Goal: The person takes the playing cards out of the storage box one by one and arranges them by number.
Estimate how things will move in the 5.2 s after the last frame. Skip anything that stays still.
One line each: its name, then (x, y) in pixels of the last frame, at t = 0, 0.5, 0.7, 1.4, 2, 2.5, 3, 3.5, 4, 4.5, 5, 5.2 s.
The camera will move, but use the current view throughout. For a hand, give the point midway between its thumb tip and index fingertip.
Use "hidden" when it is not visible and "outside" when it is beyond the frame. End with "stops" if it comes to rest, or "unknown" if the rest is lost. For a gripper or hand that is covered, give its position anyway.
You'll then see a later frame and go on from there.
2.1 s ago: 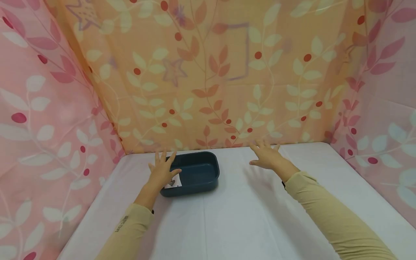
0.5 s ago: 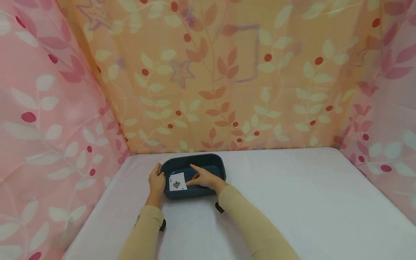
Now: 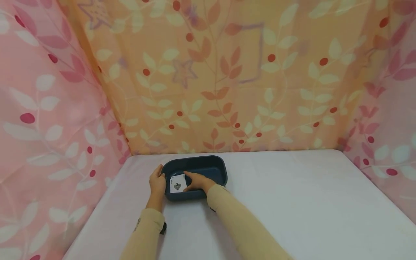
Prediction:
ace of spades playing card: (178, 183) (179, 184) (180, 184) (176, 183) (191, 168) (204, 162) (216, 158) (224, 155) (232, 155) (236, 160) (237, 164) (236, 164)
right hand: (182, 182) (182, 186) (182, 186) (179, 179) (196, 164) (209, 156) (222, 154) (230, 152) (239, 153) (243, 160) (243, 164) (242, 164)

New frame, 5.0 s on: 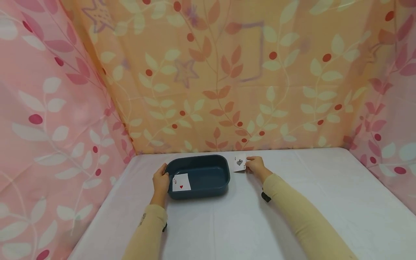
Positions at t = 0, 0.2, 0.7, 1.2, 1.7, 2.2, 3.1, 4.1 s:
right hand: (246, 163) (245, 163) (250, 162) (245, 157) (232, 156) (215, 160) (193, 173) (184, 184)

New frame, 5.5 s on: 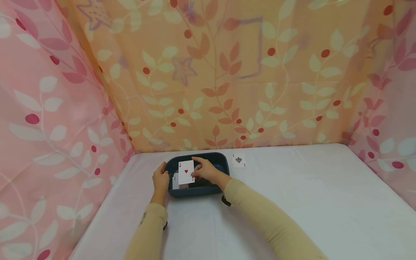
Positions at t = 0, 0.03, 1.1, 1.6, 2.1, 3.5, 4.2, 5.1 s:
ace of hearts playing card: (186, 172) (187, 171) (209, 162) (218, 159) (226, 158) (247, 156) (259, 158) (256, 160)
right hand: (190, 167) (191, 166) (214, 157) (223, 155) (231, 154) (254, 154) (267, 158) (269, 160)

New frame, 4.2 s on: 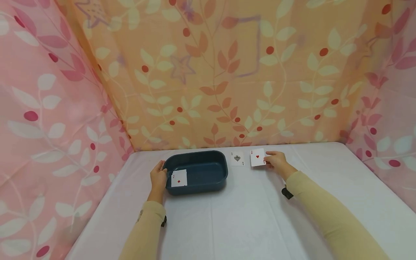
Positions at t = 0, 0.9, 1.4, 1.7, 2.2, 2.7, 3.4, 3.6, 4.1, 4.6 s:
right hand: (266, 157) (267, 158) (266, 157) (263, 157) (254, 157) (241, 157) (226, 158) (220, 160) (211, 163) (198, 167)

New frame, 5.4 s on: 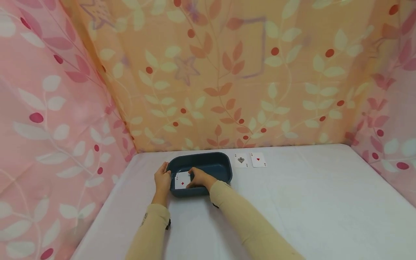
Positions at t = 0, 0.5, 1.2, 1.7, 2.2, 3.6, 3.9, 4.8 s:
ace of diamonds playing card: (183, 181) (183, 181) (182, 175) (194, 172) (204, 170) (226, 169) (231, 169) (243, 172)
right hand: (187, 182) (186, 183) (186, 171) (198, 166) (208, 164) (230, 162) (237, 163) (249, 167)

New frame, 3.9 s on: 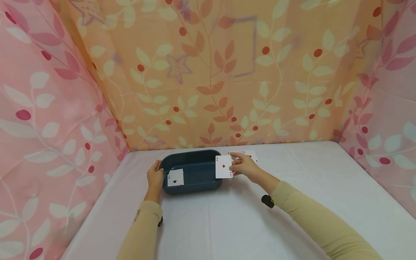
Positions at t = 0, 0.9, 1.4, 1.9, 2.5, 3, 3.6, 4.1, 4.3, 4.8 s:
ace of diamonds playing card: (224, 166) (235, 169) (236, 171) (236, 174) (235, 176) stops
right hand: (229, 161) (241, 164) (242, 168) (242, 171) (242, 173) (245, 172) (225, 161) (208, 163) (201, 166) (185, 175)

